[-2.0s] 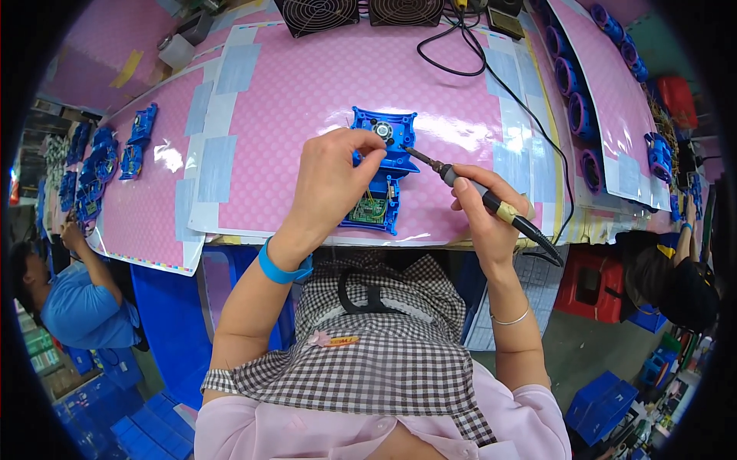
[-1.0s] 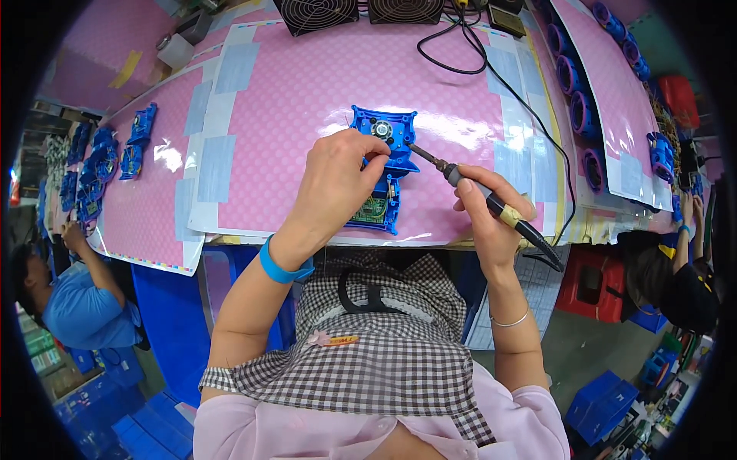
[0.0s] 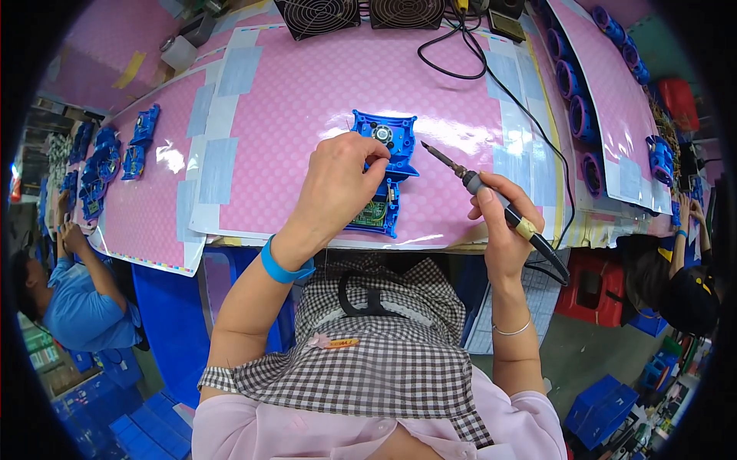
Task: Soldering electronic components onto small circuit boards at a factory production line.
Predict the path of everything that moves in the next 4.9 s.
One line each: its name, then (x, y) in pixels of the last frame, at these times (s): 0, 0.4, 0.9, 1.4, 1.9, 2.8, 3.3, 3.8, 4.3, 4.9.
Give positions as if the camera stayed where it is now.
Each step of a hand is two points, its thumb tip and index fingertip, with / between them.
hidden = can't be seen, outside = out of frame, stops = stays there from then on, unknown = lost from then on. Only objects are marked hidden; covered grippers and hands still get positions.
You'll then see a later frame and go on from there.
soldering iron: (488, 193) (491, 195) (471, 195) (455, 189) (489, 192) (512, 178) (523, 172) (467, 137) (481, 149) (499, 192)
thin solder wire: (348, 125) hidden hidden hidden hidden hidden hidden (314, 261) hidden hidden
blue housing half with speaker: (386, 139) (386, 139) (386, 139) (386, 139) (386, 139) (376, 133) (159, 120) stops
blue housing half with circuit board: (372, 210) (372, 210) (372, 210) (372, 210) (372, 210) (315, 179) (139, 162) stops
blue housing half with speaker: (658, 153) (658, 153) (658, 153) (658, 153) (658, 153) (661, 148) (474, 118) (380, 137) (418, 126) (398, 144)
blue housing half with circuit board: (663, 166) (663, 166) (663, 166) (663, 166) (663, 166) (666, 159) (479, 146) (394, 184) (382, 209) (383, 214)
left hand: (379, 161)/(380, 154) (358, 150)/(353, 134) (361, 152)/(358, 143) (369, 154)/(369, 145) (367, 156)/(367, 147) (366, 171)/(358, 172) (156, 123)/(156, 125) (308, 168)/(310, 200) (366, 216)/(343, 220) (329, 159)/(343, 152)
right hand: (482, 190)/(480, 175) (486, 192)/(486, 174) (459, 191)/(459, 173) (440, 183)/(438, 165) (482, 190)/(479, 171) (654, 150)/(665, 155) (487, 164)/(516, 135) (424, 151)/(441, 131) (449, 141)/(467, 137) (496, 199)/(486, 174)

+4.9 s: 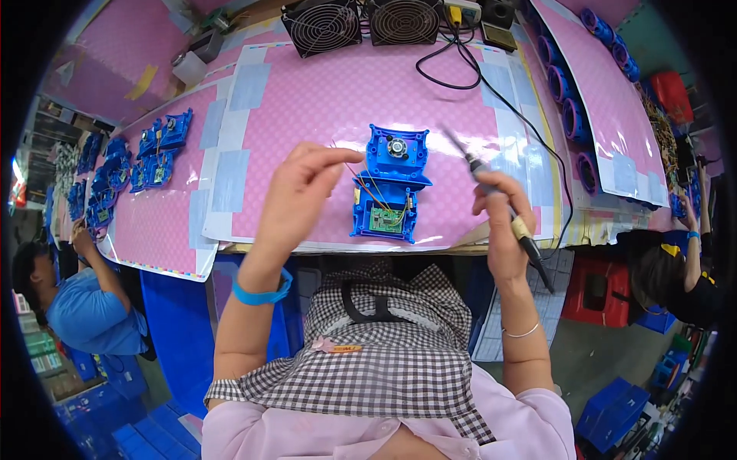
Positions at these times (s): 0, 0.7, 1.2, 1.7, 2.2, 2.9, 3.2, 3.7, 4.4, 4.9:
soldering iron: (495, 192) (465, 203) (483, 201) (479, 200) (481, 198) (479, 202) (480, 202) (478, 205) (488, 202) (481, 205)
thin solder wire: hidden (375, 159) (336, 149) (335, 148) (341, 151) hidden hidden hidden hidden hidden
left hand: (337, 166)/(350, 160) (371, 163)/(371, 157) (392, 166)/(394, 158) (392, 159)/(395, 148) (349, 166)/(344, 162) (391, 165)/(387, 157) (398, 170)/(395, 161) (399, 169)/(395, 162) (399, 169)/(396, 160) (360, 162)/(349, 161)
right hand: (493, 198)/(483, 176) (453, 197)/(445, 183) (473, 195)/(467, 183) (467, 194)/(461, 184) (474, 195)/(467, 183) (468, 194)/(464, 183) (470, 196)/(465, 183) (467, 199)/(463, 187) (479, 203)/(477, 188) (466, 203)/(468, 185)

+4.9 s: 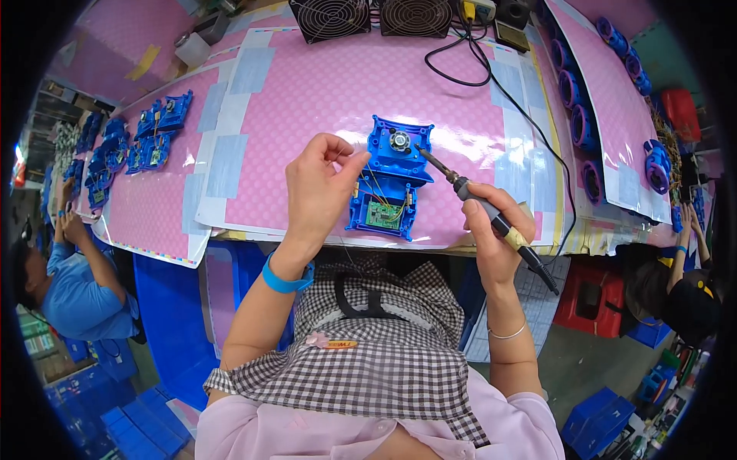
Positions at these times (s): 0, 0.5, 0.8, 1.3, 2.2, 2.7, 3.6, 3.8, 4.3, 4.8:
soldering iron: (484, 206) (472, 202) (468, 198) (509, 195) (664, 188) (658, 192) (484, 160) (461, 167) (478, 201) (470, 194)
thin solder wire: hidden hidden hidden hidden hidden hidden hidden hidden (357, 130) (382, 146)
blue housing half with speaker: (401, 146) (401, 146) (401, 146) (401, 146) (378, 131) (223, 97) (194, 106) stops
blue housing half with circuit board: (382, 210) (382, 210) (382, 210) (382, 210) (373, 208) (200, 156) (178, 150) stops
blue housing half with speaker: (655, 159) (655, 159) (655, 159) (655, 159) (655, 158) (638, 128) (431, 117) (414, 124) (397, 141) (397, 141)
blue housing half with circuit board: (658, 175) (658, 175) (658, 175) (658, 175) (651, 170) (641, 151) (419, 200) (380, 201) (387, 206) (387, 206)
left hand: (361, 153)/(350, 152) (383, 158)/(384, 148) (384, 159)/(385, 148) (384, 157)/(385, 149) (390, 171)/(380, 156) (228, 116)/(226, 117) (397, 201)/(373, 208) (356, 204)/(338, 214) (356, 154)/(365, 142) (374, 150)/(373, 142)
right hand: (468, 203)/(471, 184) (455, 194)/(455, 179) (449, 190)/(450, 174) (496, 195)/(498, 177) (651, 180)/(667, 176) (645, 173)/(652, 170) (459, 148)/(471, 144) (446, 165)/(446, 164) (469, 192)/(463, 183) (458, 184)/(451, 171)

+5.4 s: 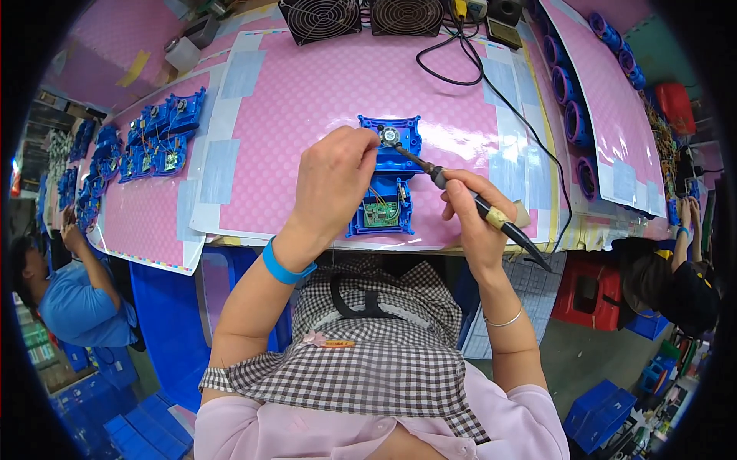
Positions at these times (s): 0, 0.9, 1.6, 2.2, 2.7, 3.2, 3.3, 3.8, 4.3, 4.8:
soldering iron: (465, 194) (480, 186) (478, 189) (485, 192) (496, 192) (498, 191) (491, 190) (469, 188) (461, 185) (514, 194)
thin solder wire: (379, 143) (352, 131) hidden hidden hidden (326, 149) (343, 140) (341, 135) (338, 129) (339, 127)
left hand: (372, 150)/(371, 146) (355, 154)/(348, 141) (389, 159)/(390, 149) (389, 160)/(391, 151) (387, 157)/(390, 153) (326, 158)/(321, 156) (339, 162)/(335, 162) (375, 153)/(371, 144) stops
right hand: (453, 184)/(447, 172) (467, 177)/(462, 167) (467, 180)/(461, 169) (476, 183)/(470, 172) (493, 185)/(486, 171) (492, 189)/(491, 174) (483, 189)/(481, 173) (453, 182)/(452, 165) (444, 180)/(444, 167) (498, 198)/(489, 181)

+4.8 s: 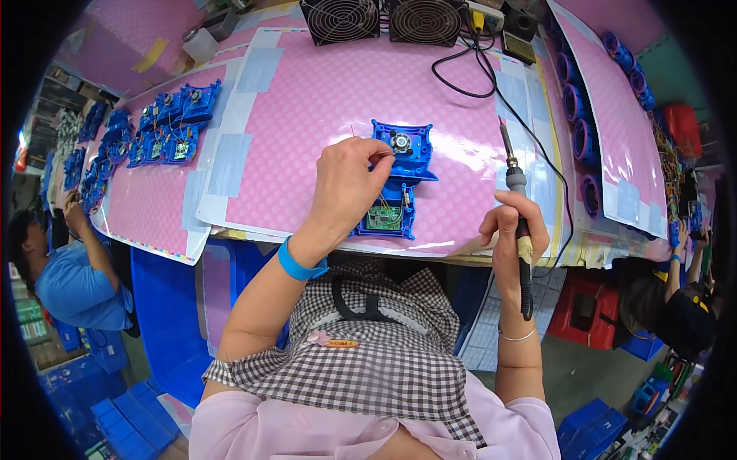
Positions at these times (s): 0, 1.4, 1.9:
soldering iron: (519, 207) (662, 105) (651, 89)
blue and purple cylindrical housing: (644, 92) (641, 88) (630, 53)
left hand: (387, 160)/(385, 151) (350, 242)/(341, 249) (343, 223)/(336, 232)
right hand: (504, 210)/(496, 192) (641, 85)/(661, 99) (629, 74)/(644, 77)

